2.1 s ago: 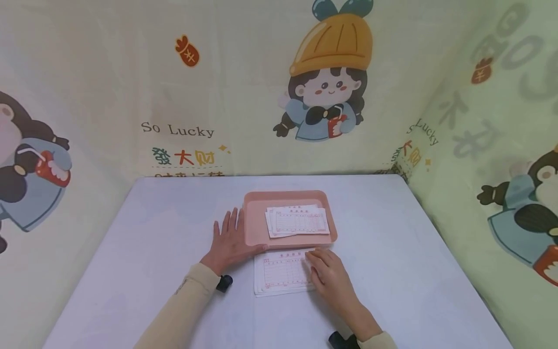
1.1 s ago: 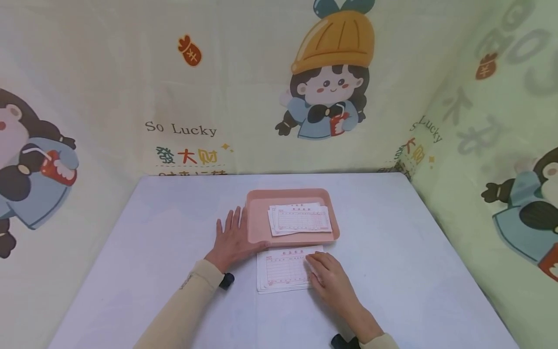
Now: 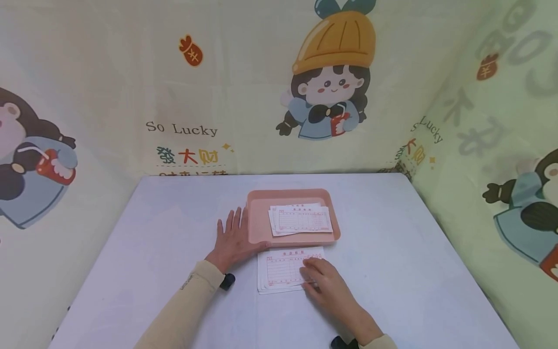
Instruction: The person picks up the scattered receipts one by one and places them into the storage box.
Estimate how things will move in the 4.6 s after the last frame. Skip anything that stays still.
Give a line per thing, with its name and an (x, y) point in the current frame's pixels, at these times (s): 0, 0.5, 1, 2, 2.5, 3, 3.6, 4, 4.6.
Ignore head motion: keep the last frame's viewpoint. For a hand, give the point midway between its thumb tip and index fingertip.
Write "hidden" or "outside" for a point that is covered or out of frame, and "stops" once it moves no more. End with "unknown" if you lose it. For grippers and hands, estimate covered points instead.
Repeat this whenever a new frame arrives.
white receipt with red print: (295, 267) (294, 265) (295, 262) (299, 255) (301, 252) (305, 242) (305, 234) (305, 226) (304, 222)
right hand: (301, 282) (302, 281) (308, 276) (312, 268) (315, 264) (318, 257) (317, 248) (316, 239) (312, 231)

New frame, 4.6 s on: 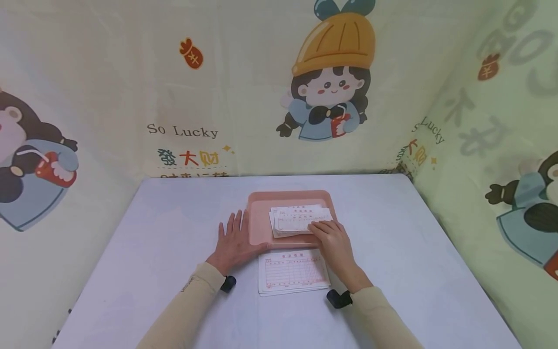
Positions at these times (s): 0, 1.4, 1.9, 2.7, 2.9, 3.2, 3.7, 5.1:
right hand: (312, 233) (314, 243) (312, 257) (310, 272) (309, 276) (308, 280) (305, 289) (307, 289)

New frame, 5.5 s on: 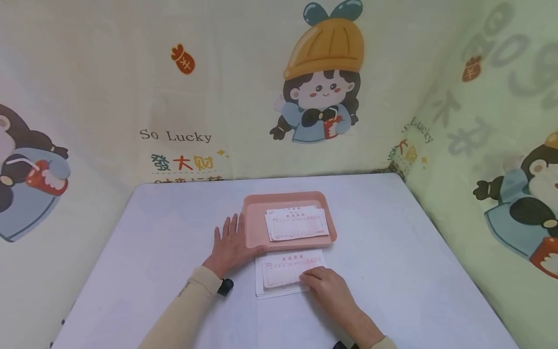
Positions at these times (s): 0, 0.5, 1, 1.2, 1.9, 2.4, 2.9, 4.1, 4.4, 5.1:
white receipt with red print: (294, 269) (294, 265) (293, 263) (295, 264) (297, 263) (298, 262) (300, 253) (302, 226) (300, 224) (297, 222)
right hand: (305, 285) (306, 282) (304, 280) (305, 280) (309, 279) (312, 275) (318, 262) (314, 234) (310, 232) (303, 234)

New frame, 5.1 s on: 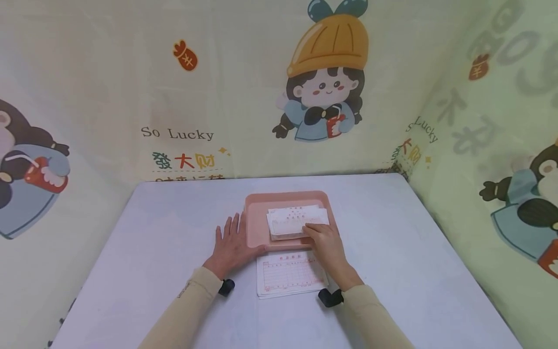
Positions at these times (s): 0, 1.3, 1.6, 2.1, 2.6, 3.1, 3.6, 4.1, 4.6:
right hand: (305, 234) (311, 254) (310, 263) (305, 273) (300, 281) stops

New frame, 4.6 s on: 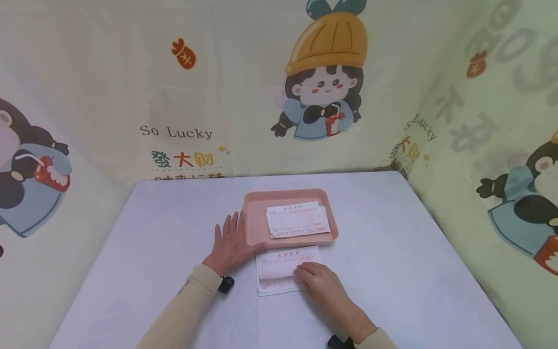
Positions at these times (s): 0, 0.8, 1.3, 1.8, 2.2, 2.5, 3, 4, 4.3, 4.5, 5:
white receipt with red print: (290, 263) (291, 263) (294, 260) (297, 258) (298, 254) (300, 251) (299, 242) (301, 223) stops
right hand: (299, 280) (298, 278) (301, 274) (305, 272) (307, 267) (308, 262) (308, 253) (308, 235) (307, 231) (305, 229) (301, 232)

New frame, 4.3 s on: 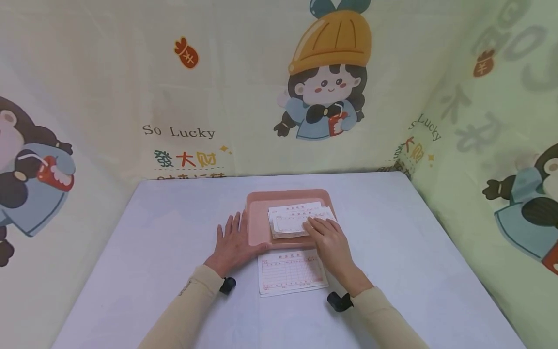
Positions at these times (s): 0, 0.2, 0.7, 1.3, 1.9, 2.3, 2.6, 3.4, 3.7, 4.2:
right hand: (309, 231) (308, 230) (304, 232) (306, 237) (315, 256) (316, 266) (310, 270) (300, 283) (299, 286) (301, 288)

